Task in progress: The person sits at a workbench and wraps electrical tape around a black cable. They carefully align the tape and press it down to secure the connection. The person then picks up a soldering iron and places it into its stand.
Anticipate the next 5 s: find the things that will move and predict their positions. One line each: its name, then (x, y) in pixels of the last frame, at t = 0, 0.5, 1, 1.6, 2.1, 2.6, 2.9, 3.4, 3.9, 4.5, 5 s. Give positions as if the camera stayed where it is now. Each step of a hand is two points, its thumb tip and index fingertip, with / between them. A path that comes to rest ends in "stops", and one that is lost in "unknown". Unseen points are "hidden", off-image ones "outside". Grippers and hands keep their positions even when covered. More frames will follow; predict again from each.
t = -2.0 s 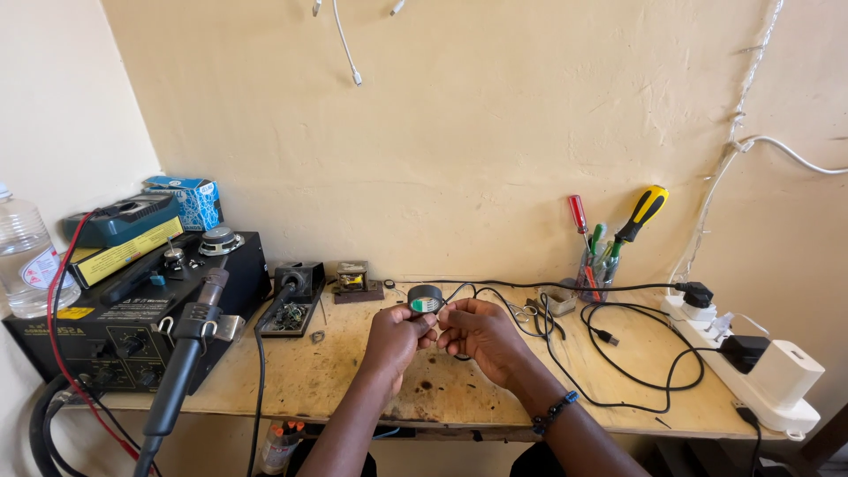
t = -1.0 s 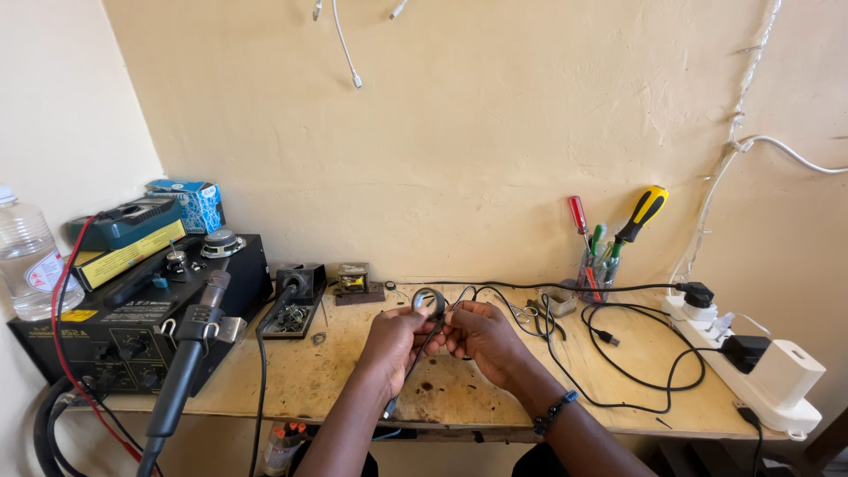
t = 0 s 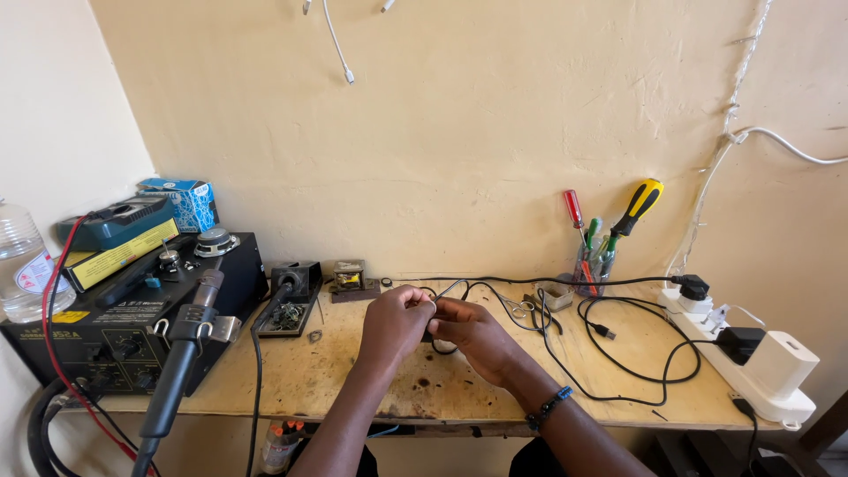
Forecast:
roll of black electrical tape: (429, 334) (440, 332) (437, 336) (439, 324) (413, 300) (422, 297) (419, 302) (434, 335) (434, 336) (445, 333) (443, 343)
black USB cable: (436, 303) (432, 305) (428, 309) (419, 323) (436, 314) (436, 316) (439, 313) (437, 306) (433, 303) (431, 307) (428, 310)
right hand: (426, 323)/(418, 303) (431, 331)/(414, 327) (434, 335)/(410, 326) (439, 301)/(425, 317) (438, 311)/(441, 317) (435, 316)/(436, 322) (442, 315)/(445, 319) (440, 312)/(440, 312) (426, 316)/(419, 306) (442, 320)/(425, 327) (424, 322)/(420, 334)

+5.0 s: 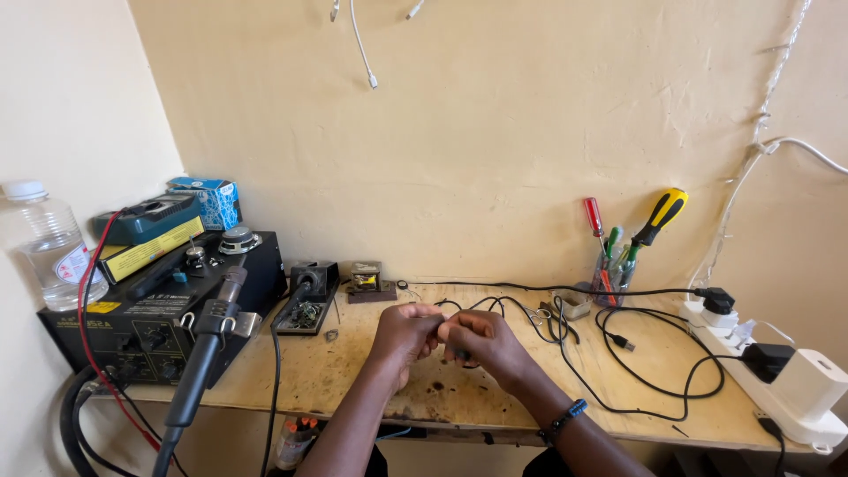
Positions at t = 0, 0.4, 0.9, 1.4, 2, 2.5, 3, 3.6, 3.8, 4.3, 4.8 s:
roll of black electrical tape: (458, 350) (448, 326) (422, 297) (425, 293) (446, 343) (447, 339) (440, 337) (462, 321) (461, 322) (421, 315) (423, 309)
black USB cable: (444, 315) (431, 334) (447, 321) (451, 315) (451, 314) (447, 306) (438, 307) (439, 332) (440, 338) (444, 320) (447, 322)
left hand: (440, 320)/(440, 319) (446, 340)/(458, 322) (440, 312)/(442, 329) (444, 306)/(449, 330) (439, 315)/(439, 339) (440, 310)/(439, 328) (429, 307)/(429, 329) (439, 332)/(451, 327) (450, 343)/(453, 334) (436, 326)/(440, 321) (440, 323)/(437, 319)
right hand: (440, 328)/(436, 340) (474, 283)/(438, 330) (456, 315)/(452, 325) (450, 310)/(453, 330) (452, 309)/(460, 328) (449, 313)/(439, 308) (432, 336)/(423, 337) (469, 282)/(456, 330) (477, 279)/(456, 332) (443, 313)/(445, 345) (449, 313)/(454, 331)

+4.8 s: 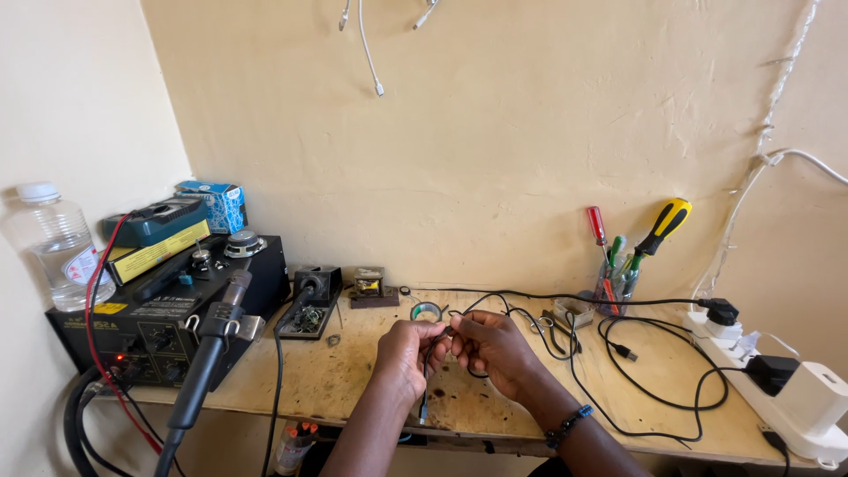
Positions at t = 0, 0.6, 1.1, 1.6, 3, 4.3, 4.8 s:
roll of black electrical tape: (427, 314) (450, 342) (447, 349) (453, 343) (446, 317) (459, 335) (476, 316)
black USB cable: (450, 327) (454, 318) (444, 309) (441, 326) (451, 323) (451, 309) (451, 323)
left hand: (443, 328)/(440, 324) (446, 323)/(447, 323) (443, 311)/(433, 331) (440, 316)/(439, 324) (440, 329)/(436, 332) (442, 309)/(449, 302) (462, 337)/(460, 309)
right hand: (453, 318)/(458, 336) (454, 315)/(459, 334) (437, 336)/(432, 332) (448, 315)/(437, 337) (448, 349)/(444, 300) (462, 316)/(448, 318) (486, 283)/(469, 313)

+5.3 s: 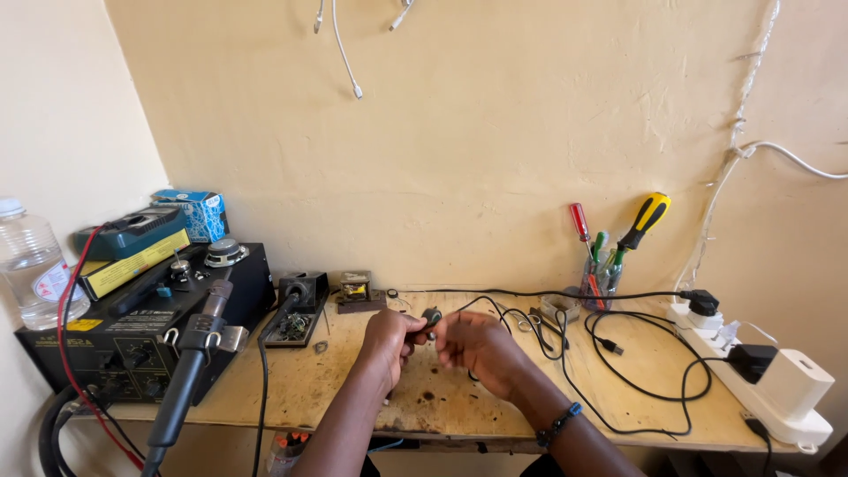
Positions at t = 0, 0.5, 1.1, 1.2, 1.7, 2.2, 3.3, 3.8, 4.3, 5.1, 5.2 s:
roll of black electrical tape: (429, 319) (432, 340) (441, 337) (441, 338) (445, 330) (446, 336) (422, 373) (453, 324) (457, 323) (450, 343) (449, 343)
black USB cable: (441, 321) (441, 332) (444, 335) (446, 335) (451, 321) (442, 311) (411, 311) (429, 315) (441, 316) (434, 308) (432, 308)
left hand: (422, 323)/(428, 328) (425, 332)/(429, 341) (429, 339)/(429, 345) (430, 339)/(427, 347) (438, 316)/(444, 316) (432, 315)/(434, 318) (409, 322)/(414, 324) (419, 322)/(425, 313) (432, 326)/(439, 323) (419, 320)/(428, 307) (420, 318)/(428, 307)
right hand: (442, 332)/(438, 336) (430, 355)/(430, 316) (434, 353)/(425, 319) (432, 353)/(426, 318) (432, 346)/(429, 315) (444, 336)/(443, 341) (430, 356)/(426, 363) (440, 302)/(430, 311) (447, 298)/(436, 312) (435, 318)/(437, 322) (433, 318)/(436, 322)

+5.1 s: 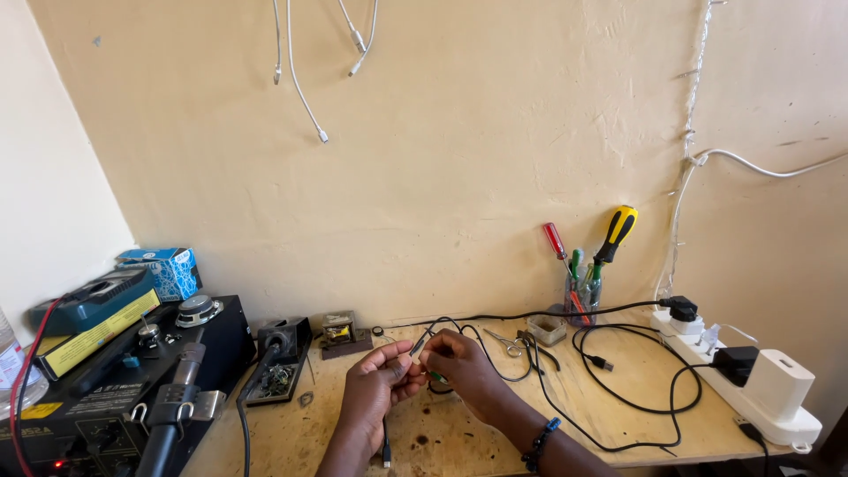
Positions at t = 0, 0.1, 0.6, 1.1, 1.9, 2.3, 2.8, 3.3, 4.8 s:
roll of black electrical tape: (439, 380) (438, 381) (438, 379) (439, 376) (433, 377) (431, 366) (407, 336) (391, 341) (419, 366)
black USB cable: (419, 346) (416, 346) (413, 355) (415, 340) (418, 351) (415, 351) (401, 357) (416, 354) (410, 355)
left hand: (405, 360)/(412, 345) (405, 359)/(412, 345) (409, 363)/(414, 349) (403, 352)/(408, 340) (413, 354)/(416, 344) (408, 354)/(417, 356) (405, 370)/(412, 360) (411, 368)/(407, 366) (400, 363)/(402, 349)
right hand: (421, 356)/(423, 360) (419, 356)/(422, 361) (412, 370)/(414, 364) (427, 360)/(424, 359) (415, 358)/(421, 349) (421, 340)/(439, 353) (426, 348)/(415, 343) (430, 362)/(420, 345) (411, 390)/(412, 361)

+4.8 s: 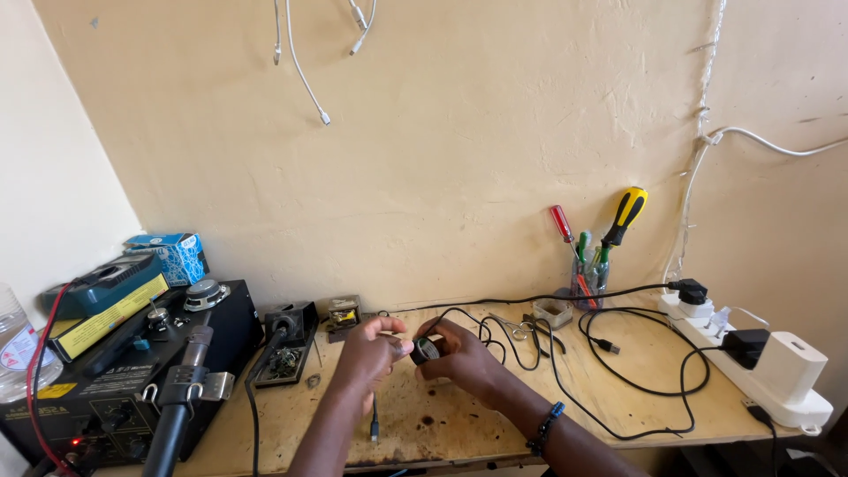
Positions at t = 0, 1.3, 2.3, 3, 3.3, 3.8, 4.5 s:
roll of black electrical tape: (425, 350) (417, 326) (423, 341) (441, 329) (432, 325) (403, 326) (431, 343)
left hand: (406, 347)/(408, 333) (415, 348)/(416, 353) (407, 338)/(415, 326) (415, 339)/(426, 328) (428, 343)/(429, 334) (408, 342)/(415, 348) (415, 346)/(408, 344)
right hand: (417, 374)/(418, 345) (428, 353)/(423, 343) (421, 357)/(409, 332) (450, 300)/(429, 329) (448, 305)/(431, 340) (427, 341)/(431, 349) (429, 362)/(417, 331)

